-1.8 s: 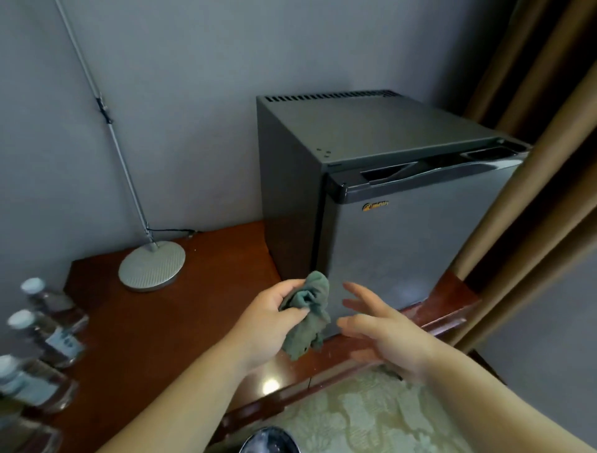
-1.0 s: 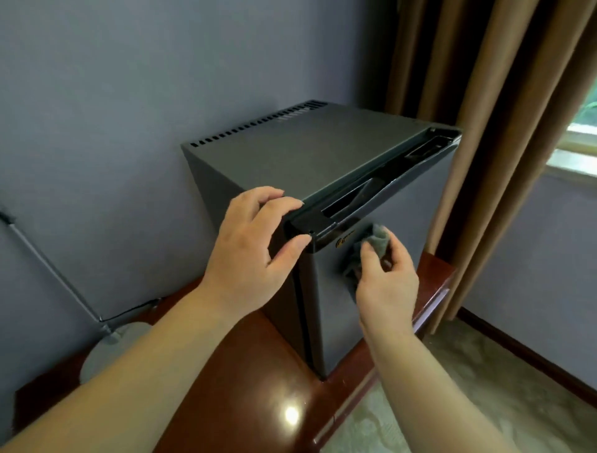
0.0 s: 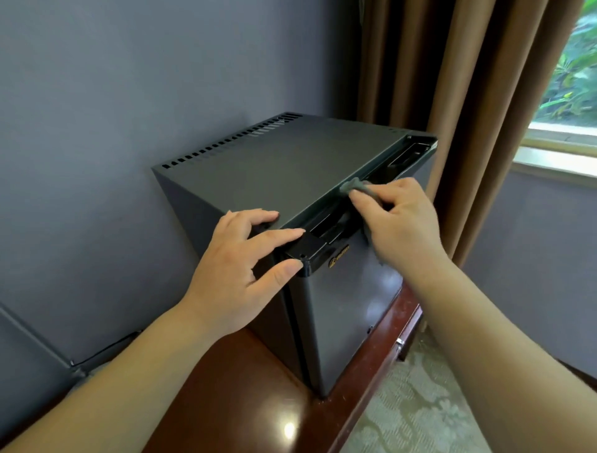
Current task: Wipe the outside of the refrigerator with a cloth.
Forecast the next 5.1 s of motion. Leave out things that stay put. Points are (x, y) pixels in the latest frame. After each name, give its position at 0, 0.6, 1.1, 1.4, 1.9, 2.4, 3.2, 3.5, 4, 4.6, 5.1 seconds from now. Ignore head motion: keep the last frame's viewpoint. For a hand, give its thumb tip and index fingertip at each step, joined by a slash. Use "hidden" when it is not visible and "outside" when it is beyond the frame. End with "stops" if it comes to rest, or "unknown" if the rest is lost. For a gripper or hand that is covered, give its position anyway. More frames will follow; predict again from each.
green cloth: (359, 191) (351, 317) (337, 270) (334, 350) (337, 370) (370, 265) (403, 223) (414, 203) (426, 163) (366, 321) (332, 379)
left hand: (292, 255)/(298, 226) (317, 271)/(314, 231) (310, 276)/(313, 229) (314, 289)/(311, 237) (315, 289)/(310, 242) (331, 259)/(331, 216) (347, 219)/(360, 194) (347, 217)/(361, 192) (375, 200)/(385, 171) (375, 204)/(383, 170) (341, 236)/(352, 198)
right hand: (355, 191)/(349, 192) (375, 288)/(374, 285) (340, 277)/(352, 258) (345, 327)/(353, 321) (347, 347)/(350, 341) (371, 273)/(373, 262) (403, 231)/(403, 224) (411, 209)/(414, 201) (425, 174)/(423, 166) (380, 313)/(375, 313) (343, 359)/(341, 352)

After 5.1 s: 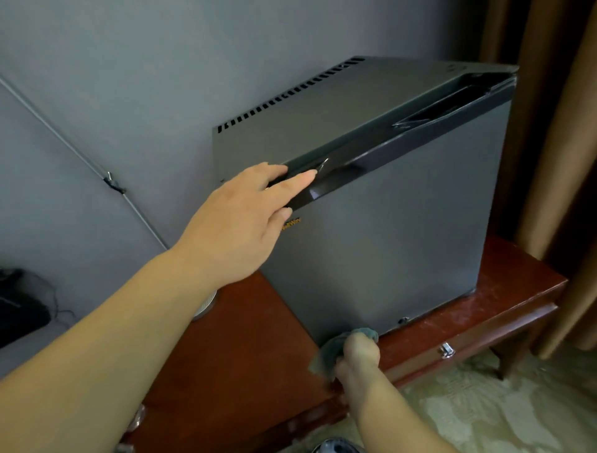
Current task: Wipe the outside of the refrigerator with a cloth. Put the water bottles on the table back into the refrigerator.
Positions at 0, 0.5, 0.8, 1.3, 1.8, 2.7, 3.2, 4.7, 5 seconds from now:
green cloth: (339, 350) (311, 294) (238, 328) (206, 362) stops
mini refrigerator door: (387, 215) (387, 215) (387, 215) (387, 215) (387, 215) (387, 215) (420, 291) (596, 311) (593, 311)
clear water bottle with white cap: hidden hidden hidden outside (105, 419) (219, 286) (262, 262) outside outside
left hand: (283, 208)/(305, 166) (195, 273)/(202, 233) (106, 363)/(111, 329) outside outside/(43, 413) (190, 337)/(162, 286) (224, 324)/(206, 262) outside outside
right hand: (347, 337)/(354, 330) (271, 294)/(283, 278) (190, 340)/(197, 319) outside/(46, 435) (29, 421)/(35, 416) (243, 240)/(249, 177) (324, 266)/(334, 204) outside outside

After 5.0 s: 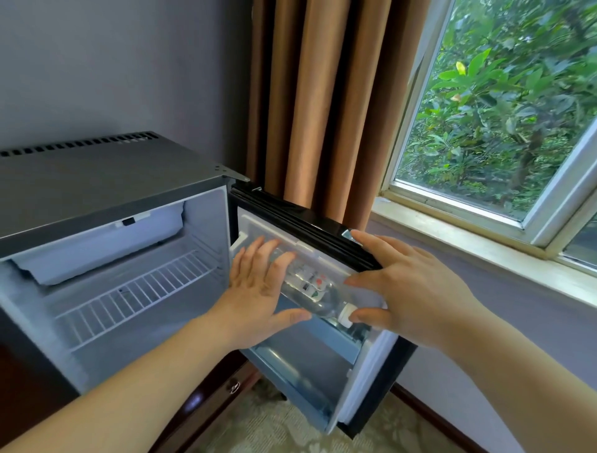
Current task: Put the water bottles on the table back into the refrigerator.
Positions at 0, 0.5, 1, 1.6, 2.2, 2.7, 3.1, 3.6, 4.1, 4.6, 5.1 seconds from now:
mini refrigerator door: (310, 322) (292, 287) stops
clear water bottle with white cap: outside outside outside outside outside (154, 301) (123, 280) (113, 277) (103, 276) stops
left hand: (309, 311)/(293, 250) (112, 386)/(82, 317) unknown
right hand: (345, 317)/(336, 280) (167, 360)/(157, 292) outside outside outside (165, 283)/(166, 280) (137, 271)/(147, 261) (137, 272)/(134, 262) (123, 351)/(126, 318) outside outside

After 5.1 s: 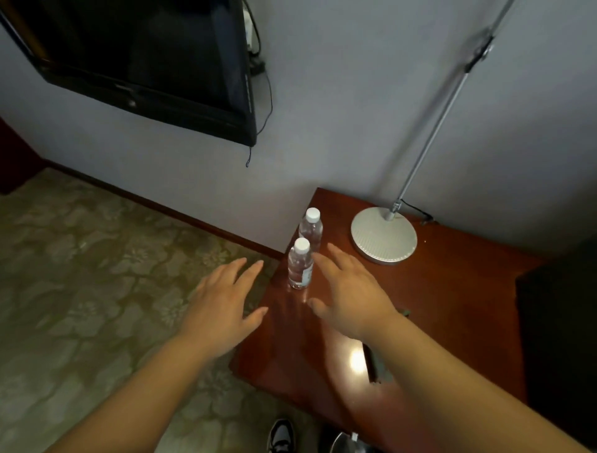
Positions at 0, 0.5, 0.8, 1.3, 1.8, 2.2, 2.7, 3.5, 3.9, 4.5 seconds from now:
clear water bottle with white cap: (299, 264) (304, 267) (353, 307) outside outside outside outside outside stops
left hand: (268, 305)/(257, 256) (274, 298)/(265, 250) (342, 333)/(347, 276) outside outside outside outside outside outside outside
right hand: (310, 300)/(314, 252) (305, 264)/(305, 259) (377, 308)/(384, 294) outside outside outside outside outside outside outside

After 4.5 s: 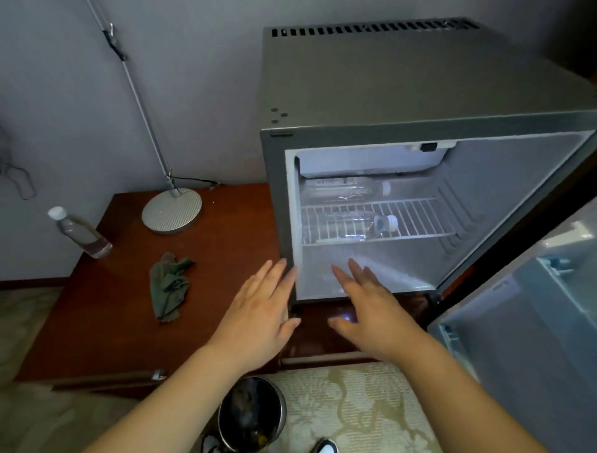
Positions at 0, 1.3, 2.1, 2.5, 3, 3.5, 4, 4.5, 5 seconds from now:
clear water bottle with white cap: (82, 234) (82, 237) (259, 295) (385, 265) (391, 207) (387, 203) (392, 209) stops
left hand: (300, 313)/(294, 261) (3, 282)/outside (223, 308)/(243, 266) (378, 286)/(379, 217) (378, 213)/(364, 178) (379, 218)/(369, 183) (380, 219)/(369, 190) (370, 238)/(373, 199) (432, 274)/(468, 209)
right hand: (329, 316)/(335, 261) (66, 230)/(65, 226) (231, 333)/(251, 298) (371, 308)/(384, 278) (412, 228)/(417, 206) (414, 210)/(424, 186) (413, 219)/(425, 193) (407, 243)/(424, 206) outside

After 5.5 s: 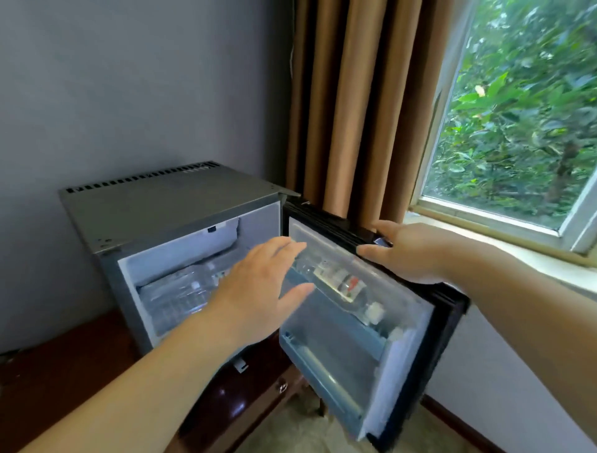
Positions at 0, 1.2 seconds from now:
mini refrigerator door: (354, 322) (235, 299)
left hand: (312, 282)/(305, 237) (166, 297)/(156, 238)
right hand: (357, 246)/(372, 218) (196, 276)/(198, 222)

